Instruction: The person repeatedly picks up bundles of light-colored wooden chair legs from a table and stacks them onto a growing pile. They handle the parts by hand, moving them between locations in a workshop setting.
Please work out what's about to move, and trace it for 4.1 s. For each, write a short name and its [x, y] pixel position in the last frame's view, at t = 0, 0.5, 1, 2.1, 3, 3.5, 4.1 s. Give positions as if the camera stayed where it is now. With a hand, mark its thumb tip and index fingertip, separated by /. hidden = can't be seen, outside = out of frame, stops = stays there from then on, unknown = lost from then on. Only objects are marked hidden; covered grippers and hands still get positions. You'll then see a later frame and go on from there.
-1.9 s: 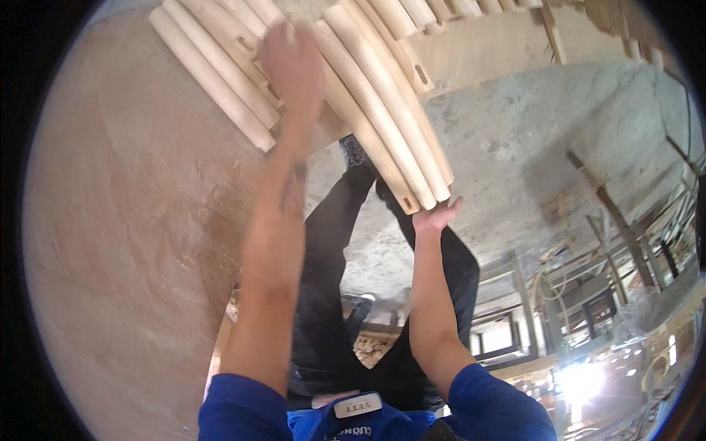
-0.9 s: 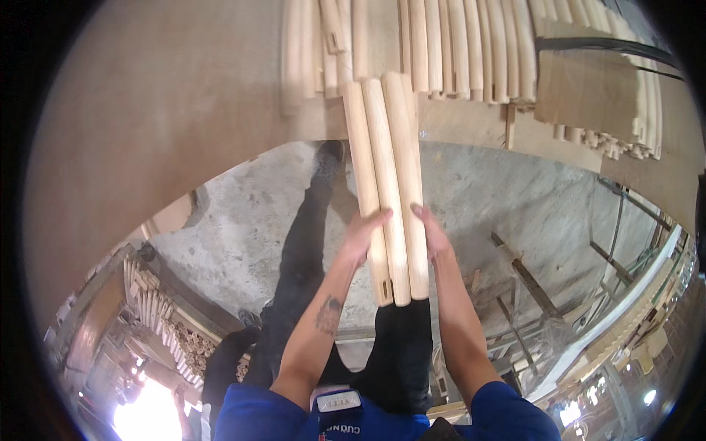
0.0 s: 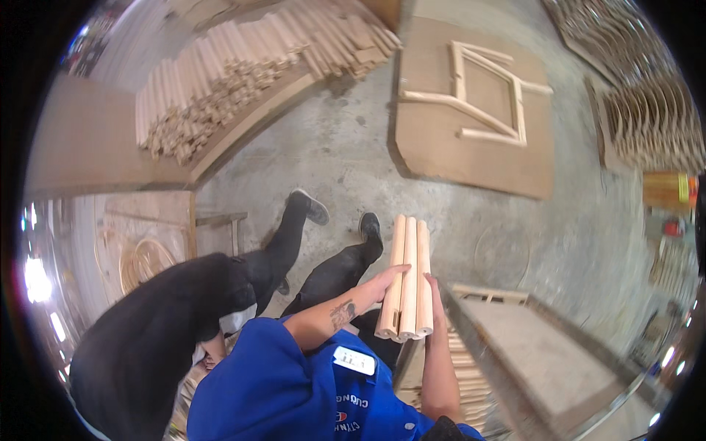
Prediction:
bundle of light wooden chair legs: [407, 278] [348, 99] [203, 70] hidden hidden hidden hidden
left hand: [414, 264]/[416, 272] [335, 84]/[350, 94] [194, 66]/[205, 71] [226, 179]/[232, 188] [377, 177]/[382, 175] [428, 234]/[427, 228] [415, 239]/[414, 231]
right hand: [431, 272]/[412, 272] [359, 79]/[348, 96] [210, 56]/[212, 69] [240, 99]/[246, 103] [270, 193]/[275, 199] [289, 250]/[292, 253] [343, 305]/[347, 301]

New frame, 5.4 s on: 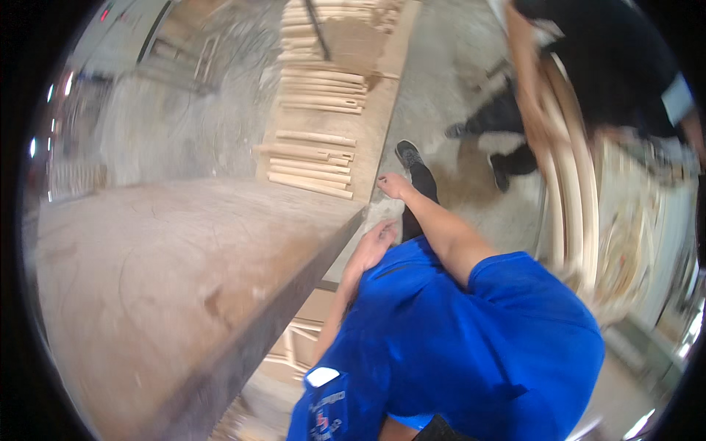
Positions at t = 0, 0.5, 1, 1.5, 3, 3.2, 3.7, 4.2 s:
brown cardboard sheet: [353, 44] [353, 44] [353, 44] [350, 102] [356, 107] [357, 109] stops
light wooden chair leg: [317, 138] [317, 138] [298, 139] [303, 138] [310, 144] [310, 146] stops
left hand: [398, 233]/[396, 223] [378, 143]/[378, 145] [320, 142]/[319, 145] [319, 138]/[313, 151] [322, 140]/[318, 150] [322, 140]/[319, 151] [322, 144]/[318, 151] [330, 199]/[328, 205]
right hand: [381, 183]/[384, 177] [329, 100]/[326, 86] [328, 114]/[325, 101] [323, 110]/[317, 106] [326, 110]/[322, 105] stops

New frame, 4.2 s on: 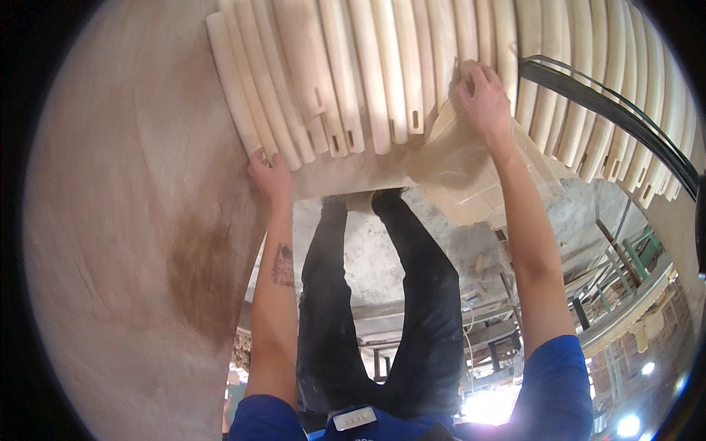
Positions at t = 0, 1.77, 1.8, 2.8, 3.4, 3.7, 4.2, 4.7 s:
bundle of light wooden chair legs: [256, 88] [276, 115] [279, 112] [275, 100] [300, 256] [336, 322] [328, 404] [255, 406]
brown cardboard sheet: [480, 165] [457, 162] [457, 162] [457, 162] [457, 162] [457, 162] hidden hidden
left hand: [274, 153]/[262, 148] [258, 158]/[273, 150] [260, 154]/[277, 147] [273, 126]/[287, 121] [314, 300]/[319, 283] [344, 351]/[347, 334] [342, 417]/[346, 404] [268, 420]/[271, 412]
right hand: [465, 79]/[470, 62] [312, 138]/[327, 123] [312, 136]/[330, 121] [292, 111]/[318, 109] [316, 283]/[311, 261] [347, 337]/[338, 328] [344, 406]/[335, 396] [259, 418]/[271, 407]

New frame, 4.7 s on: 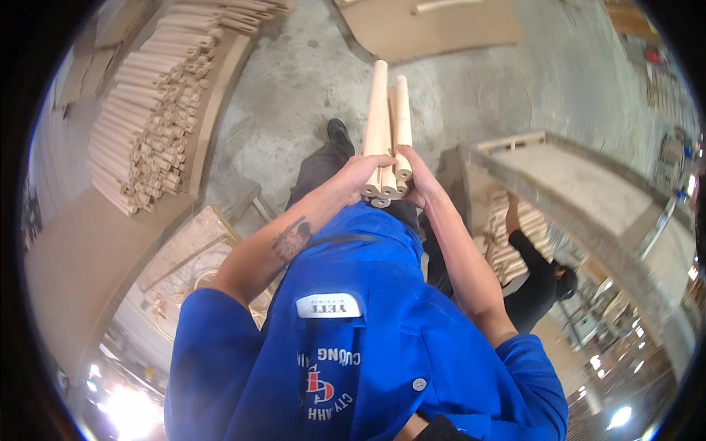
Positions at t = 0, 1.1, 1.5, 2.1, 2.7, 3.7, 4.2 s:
bundle of light wooden chair legs: [386, 135] [93, 105] [76, 184] [94, 179] hidden hidden hidden
left hand: [392, 163]/[394, 164] [105, 105]/[114, 102] [89, 190]/[93, 191] [110, 194]/[111, 200] [189, 140]/[202, 145] [340, 58]/[343, 58] [412, 81]/[411, 80]
right hand: [400, 149]/[382, 159] [107, 97]/[120, 101] [84, 183]/[93, 183] [106, 192]/[107, 182] [212, 38]/[216, 36] [234, 105]/[240, 112] [246, 123]/[251, 128]

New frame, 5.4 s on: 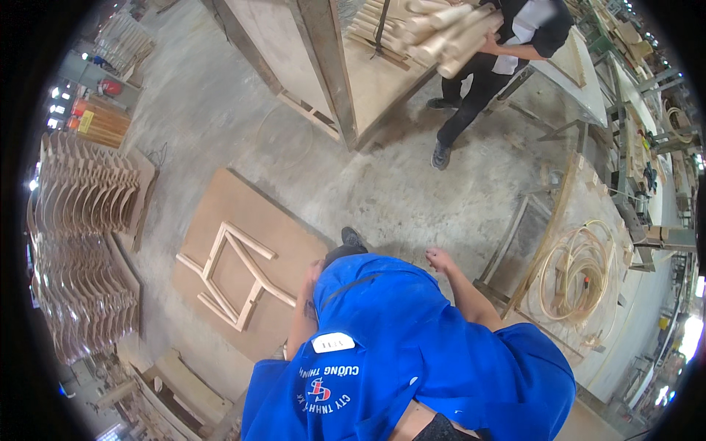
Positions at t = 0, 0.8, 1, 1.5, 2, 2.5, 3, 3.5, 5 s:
left hand: [324, 254]/[326, 255] [284, 193]/[286, 201] [288, 186]/[286, 196] [282, 134]/[279, 141] [293, 110]/[293, 112] [308, 128]/[309, 127] [364, 143]/[365, 144] [351, 150]/[353, 146] [303, 129]/[301, 131]
right hand: [419, 255]/[418, 251] [363, 186]/[365, 184] [354, 166]/[357, 166] [362, 130]/[365, 132] [345, 197]/[348, 202] [352, 194]/[356, 197] [353, 227]/[352, 231] [376, 236]/[375, 237] [396, 207]/[398, 208]

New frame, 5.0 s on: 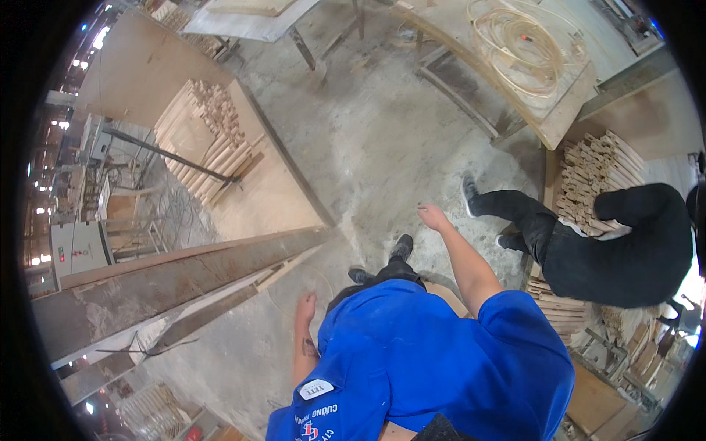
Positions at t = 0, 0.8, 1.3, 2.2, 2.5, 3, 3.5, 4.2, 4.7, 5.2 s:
thin pale strap: hidden hidden hidden [290, 308] [303, 312] [317, 317] [327, 319] [286, 384] [245, 307] hidden
left hand: [317, 288]/[316, 287] [305, 297]/[305, 289] [291, 294]/[291, 289] [356, 314]/[357, 312] [351, 317]/[354, 314] [348, 322]/[351, 319] [336, 294]/[331, 298] [359, 320]/[365, 318] [347, 314]/[351, 313] [391, 353]/[397, 353]
right hand: [417, 213]/[418, 209] [393, 257]/[397, 250] [373, 253]/[374, 244] [404, 210]/[402, 208] [376, 219]/[373, 217] [361, 272]/[361, 268] [358, 265]/[355, 266] [362, 274]/[361, 272] [354, 243]/[354, 240] [385, 234]/[388, 231]

